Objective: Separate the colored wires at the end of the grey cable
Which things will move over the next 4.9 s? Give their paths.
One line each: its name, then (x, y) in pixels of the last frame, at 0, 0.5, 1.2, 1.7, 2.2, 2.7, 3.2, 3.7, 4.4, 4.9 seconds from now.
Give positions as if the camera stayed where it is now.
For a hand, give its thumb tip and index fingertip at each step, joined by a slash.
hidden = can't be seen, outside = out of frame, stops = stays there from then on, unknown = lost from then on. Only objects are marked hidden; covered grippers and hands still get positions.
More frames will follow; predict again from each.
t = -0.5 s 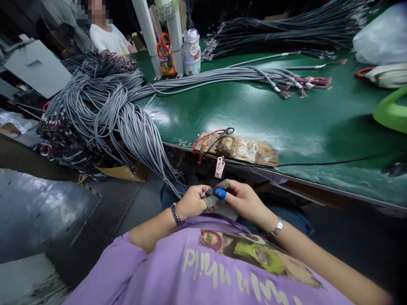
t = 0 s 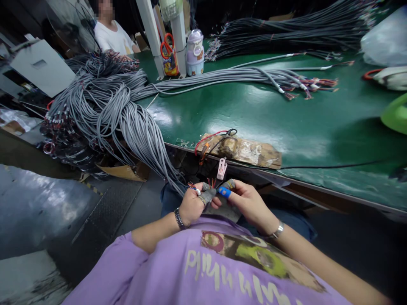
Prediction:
grey cable with colored wire ends: (198, 192) (196, 192) (198, 190) (196, 191) (197, 192) (202, 197) (202, 196) (198, 182) (202, 182) (198, 187)
left hand: (217, 189)/(215, 196) (214, 187)/(212, 195) (214, 185)/(213, 194) (212, 187)/(209, 192) (214, 188)/(209, 195) (218, 200)/(213, 203) (217, 200)/(213, 204) (220, 187)/(211, 192) (223, 188)/(214, 192) (220, 188)/(210, 195)
right hand: (219, 189)/(226, 195) (217, 189)/(220, 191) (216, 184)/(220, 190) (215, 186)/(215, 187) (215, 187)/(217, 190) (214, 192)/(216, 182) (214, 193)/(214, 182) (224, 166)/(219, 175) (227, 158)/(218, 168) (224, 161)/(216, 169)

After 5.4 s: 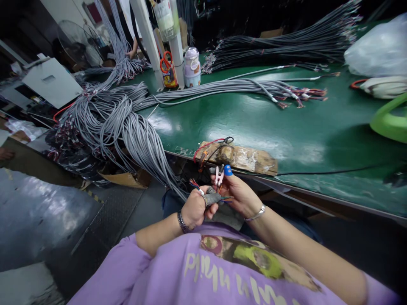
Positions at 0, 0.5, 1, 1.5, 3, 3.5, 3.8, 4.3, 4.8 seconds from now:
grey cable with colored wire ends: (202, 192) (198, 195) (198, 195) (199, 192) (200, 197) (194, 199) (198, 196) (200, 196) (195, 200)
left hand: (222, 193)/(214, 198) (218, 194)/(211, 201) (219, 192)/(213, 200) (219, 192)/(213, 199) (219, 192)/(215, 199) (211, 190)/(208, 199) (214, 188)/(212, 196) (218, 189)/(215, 197) (213, 192)/(210, 200)
right hand: (221, 164)/(216, 174) (228, 163)/(215, 174) (225, 163)/(212, 174) (225, 162)/(215, 172) (225, 166)/(216, 172) (224, 165)/(218, 175) (224, 168)/(218, 174) (224, 168)/(217, 173) (231, 169)/(219, 175)

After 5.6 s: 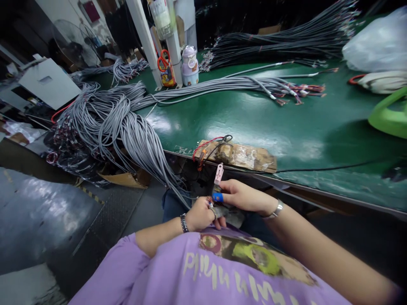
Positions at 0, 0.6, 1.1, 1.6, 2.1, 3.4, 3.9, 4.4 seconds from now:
grey cable with colored wire ends: (211, 206) (203, 198) (196, 197) (200, 198) (197, 196) (193, 196) (197, 197) (199, 193)
left hand: (234, 211)/(224, 220) (221, 195)/(218, 203) (213, 190)/(210, 197) (217, 194)/(215, 199) (215, 191)/(213, 197) (208, 189)/(207, 195) (215, 195)/(214, 200) (219, 191)/(217, 196)
right hand: (212, 199)/(218, 201) (219, 193)/(222, 196) (215, 189)/(219, 194) (211, 187)/(213, 190) (212, 185)/(219, 190) (214, 196)/(219, 199) (224, 174)/(217, 182) (222, 163)/(214, 172)

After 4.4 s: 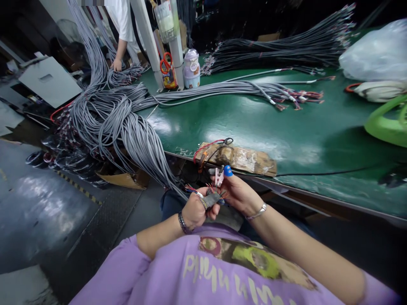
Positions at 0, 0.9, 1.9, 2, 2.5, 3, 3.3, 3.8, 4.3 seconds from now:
grey cable with colored wire ends: (200, 195) (199, 199) (198, 204) (197, 202) (200, 198) (199, 199) (200, 198) (198, 200) (202, 206)
right hand: (222, 165)/(214, 174) (227, 169)/(215, 179) (224, 168)/(217, 175) (226, 167)/(216, 175) (225, 167)/(217, 175) (225, 167)/(216, 175) (226, 167)/(216, 174) (228, 168)/(220, 177) (219, 195)/(223, 199)

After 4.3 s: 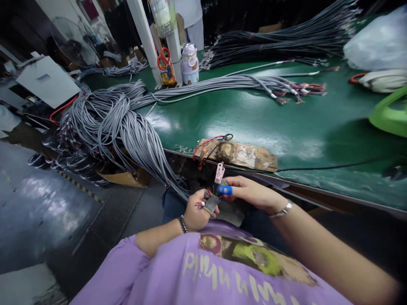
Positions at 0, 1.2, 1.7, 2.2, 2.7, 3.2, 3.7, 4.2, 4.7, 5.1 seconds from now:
grey cable with colored wire ends: (202, 203) (199, 196) (199, 194) (199, 199) (198, 199) (206, 205) (201, 193) (203, 189) (201, 195) (196, 195)
left hand: (220, 197)/(215, 202) (215, 188)/(215, 195) (217, 185)/(216, 193) (215, 193)/(214, 199) (216, 192)/(212, 197) (227, 203)/(221, 211) (220, 188)/(218, 195) (224, 186)/(220, 193) (221, 190)/(217, 197) (212, 187)/(209, 195)
right hand: (219, 192)/(223, 196) (219, 172)/(219, 181) (222, 162)/(216, 170) (230, 165)/(216, 176) (219, 180)/(218, 190) (216, 190)/(221, 194) (223, 165)/(217, 178) (222, 167)/(216, 174) (228, 164)/(218, 176) (218, 194)/(219, 193)

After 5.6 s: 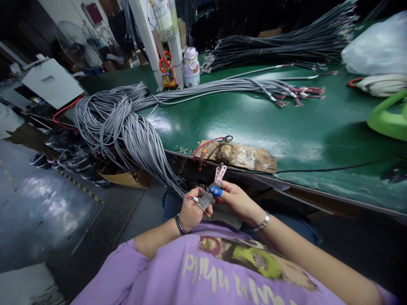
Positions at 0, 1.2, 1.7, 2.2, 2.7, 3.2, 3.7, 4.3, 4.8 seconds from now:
grey cable with colored wire ends: (196, 200) (198, 193) (196, 191) (199, 189) (195, 195) (197, 199) (195, 185) (196, 191) (197, 191)
left hand: (212, 193)/(209, 200) (214, 185)/(212, 192) (215, 185)/(214, 195) (219, 184)/(216, 191) (214, 190)/(213, 198) (215, 194)/(213, 202) (215, 181)/(212, 189) (216, 187)/(212, 196) (212, 184)/(217, 184)
right hand: (212, 191)/(215, 194) (228, 164)/(218, 175) (225, 166)/(217, 173) (224, 163)/(217, 171) (229, 172)/(219, 181) (224, 174)/(229, 182) (224, 163)/(216, 177) (231, 162)/(217, 175) (236, 178)/(233, 181)

